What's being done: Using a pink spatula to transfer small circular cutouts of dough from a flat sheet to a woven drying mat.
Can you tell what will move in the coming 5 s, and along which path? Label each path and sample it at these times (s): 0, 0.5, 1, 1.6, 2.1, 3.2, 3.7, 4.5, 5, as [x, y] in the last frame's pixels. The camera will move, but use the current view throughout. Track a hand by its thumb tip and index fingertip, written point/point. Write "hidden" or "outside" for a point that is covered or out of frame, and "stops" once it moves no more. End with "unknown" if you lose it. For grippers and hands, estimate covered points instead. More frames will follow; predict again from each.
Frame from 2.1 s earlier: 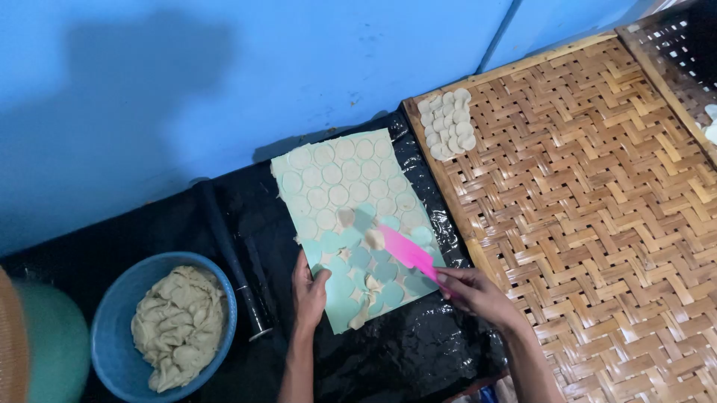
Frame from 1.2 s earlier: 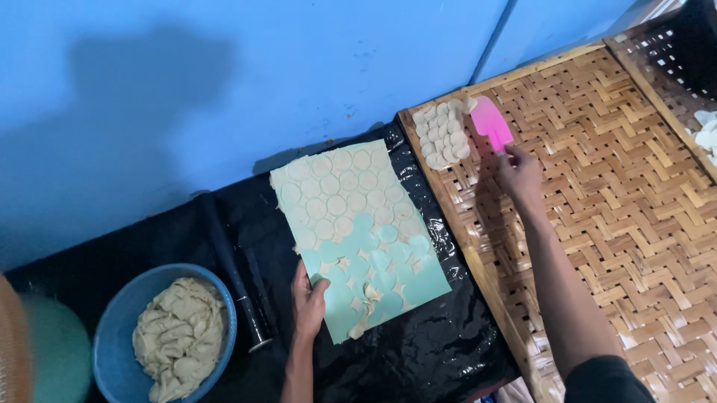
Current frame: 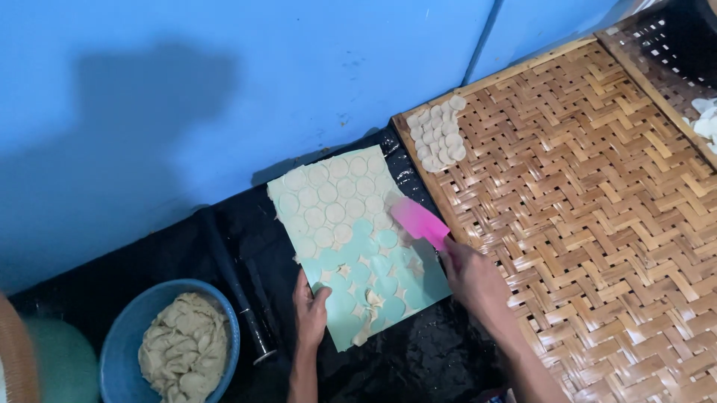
pink spatula: [421, 223] [409, 233] [400, 235] [423, 233] [417, 232] [483, 136] [486, 126] [446, 237] [448, 241]
small round dough cutout: [382, 222] [382, 222] [382, 222] [382, 222] [386, 219] [460, 118] [460, 112] stops
right hand: [444, 252]/[446, 237] [434, 264]/[434, 247] [426, 267]/[422, 249] [444, 268]/[445, 247] [436, 264]/[437, 248] [491, 164]/[498, 158] [489, 149]/[499, 140] [467, 270]/[469, 252] [468, 274]/[471, 261]

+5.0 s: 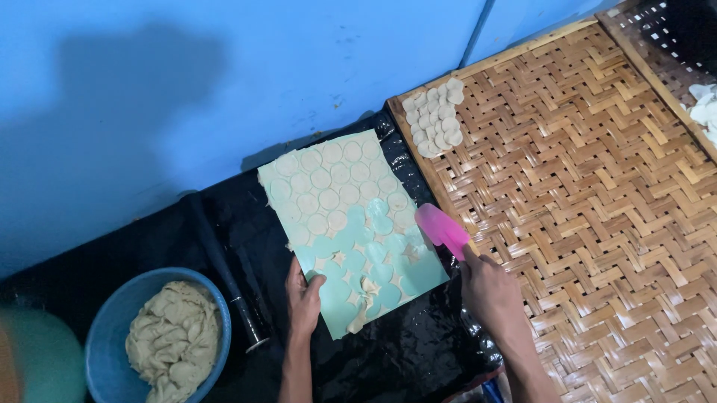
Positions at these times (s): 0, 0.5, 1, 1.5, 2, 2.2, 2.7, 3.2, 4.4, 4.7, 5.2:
pink spatula: [444, 231] [435, 230] [426, 236] [430, 240] [423, 248] [422, 249] [423, 250] [397, 260] [445, 217] [479, 137] [485, 124]
small round dough cutout: [403, 218] [403, 218] [395, 222] [397, 233] [394, 232] [394, 232] [394, 232] [394, 232] [415, 197] [458, 115] [458, 106]
right hand: [463, 264]/[466, 250] [457, 262]/[459, 255] [454, 270]/[447, 256] [458, 273]/[456, 255] [459, 282]/[454, 263] [460, 283]/[454, 263] [459, 284]/[453, 261] [436, 286]/[426, 262] [466, 257]/[464, 245] [491, 167]/[497, 160] [491, 151]/[499, 142]

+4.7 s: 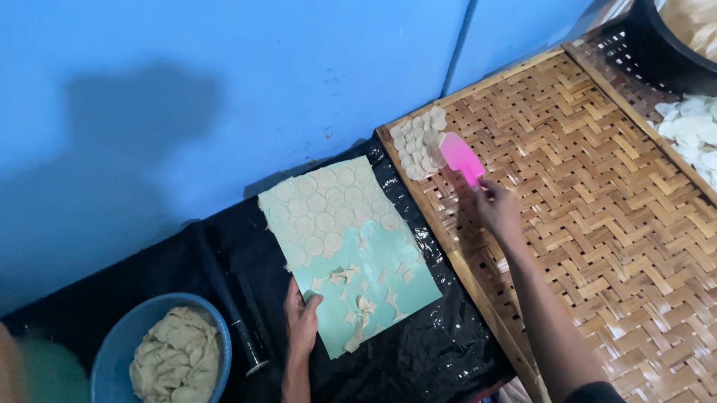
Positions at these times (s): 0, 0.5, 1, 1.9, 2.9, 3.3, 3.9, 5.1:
pink spatula: [463, 159] [467, 147] [428, 216] [418, 232] [470, 159] [474, 157] [422, 214] [404, 214]
small round dough cutout: [390, 222] [390, 222] [390, 222] [387, 222] [448, 140] stops
right hand: [476, 187]/[481, 180] [475, 172]/[482, 163] [454, 251]/[453, 232] [438, 259]/[438, 248] [482, 190]/[487, 182] [483, 185]/[487, 175] [446, 244]/[450, 228] [426, 243]/[425, 229]

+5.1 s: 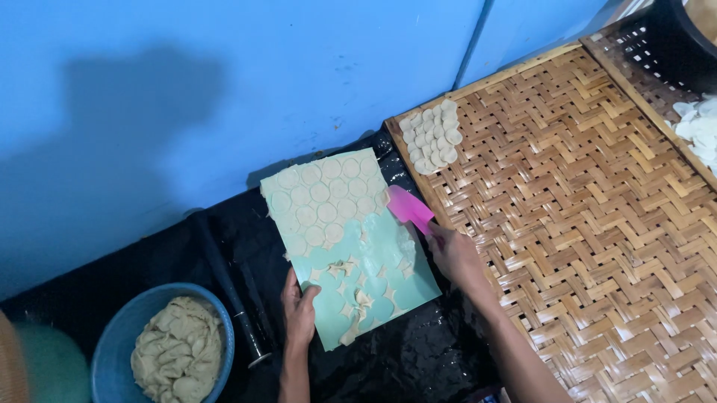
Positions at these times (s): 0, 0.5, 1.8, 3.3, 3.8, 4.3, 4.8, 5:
pink spatula: [411, 209] [421, 207] [485, 175] [335, 236] [331, 240] [362, 228] [480, 143] [474, 118]
small round dough cutout: [383, 199] [393, 189] [451, 151] stops
small round dough cutout: [296, 245] [296, 245] [296, 245] [296, 245] [300, 229] [327, 213] [458, 124] [451, 102]
left hand: [318, 287]/[309, 260] [317, 287]/[309, 260] [321, 284]/[314, 256] [307, 265]/[301, 250] stops
right hand: [432, 239]/[432, 226] [439, 240]/[436, 230] [497, 216]/[504, 194] [363, 270]/[360, 250] [358, 271]/[356, 255] [388, 264]/[380, 252] [493, 174]/[498, 165] [488, 145]/[491, 138]

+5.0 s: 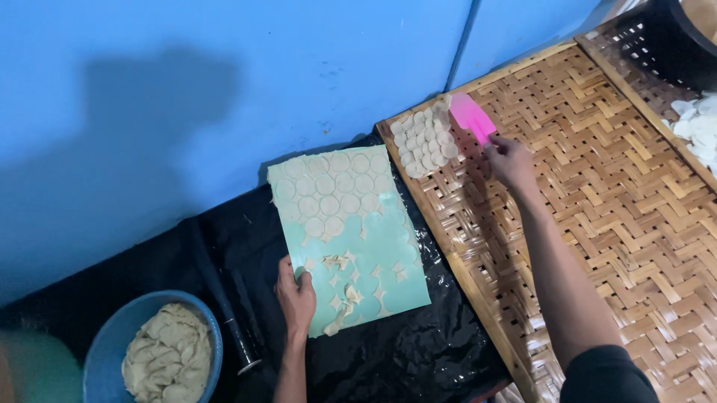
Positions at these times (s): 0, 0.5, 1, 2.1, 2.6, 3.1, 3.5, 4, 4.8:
pink spatula: [473, 118] [477, 114] [425, 162] [350, 245] [374, 238] [350, 243] [380, 244] [369, 231] [363, 239]
right hand: [487, 145]/[491, 138] [488, 140]/[494, 129] [447, 200]/[448, 184] [385, 276]/[376, 256] [406, 274]/[402, 254] [387, 275]/[377, 254] [411, 276]/[408, 258] [396, 264]/[394, 247] [388, 269]/[386, 255]

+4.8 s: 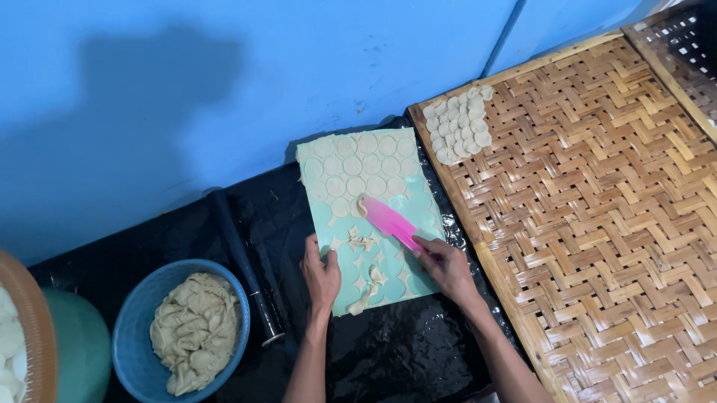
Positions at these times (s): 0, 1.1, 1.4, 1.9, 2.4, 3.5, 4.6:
pink spatula: [391, 222] [505, 144] [509, 119] [515, 113] [394, 212] [372, 222] [515, 136]
small round dough cutout: [362, 206] [482, 121] [487, 99] [493, 102] stops
small round dough cutout: [341, 207] [341, 207] [341, 207] [341, 207] [341, 207] [344, 208] [492, 114]
right hand: [415, 253]/[413, 239] [517, 175]/[522, 167] [518, 143]/[524, 139] [522, 154]/[531, 121] [425, 246]/[424, 227] [392, 253]/[392, 240] [521, 166]/[528, 158]

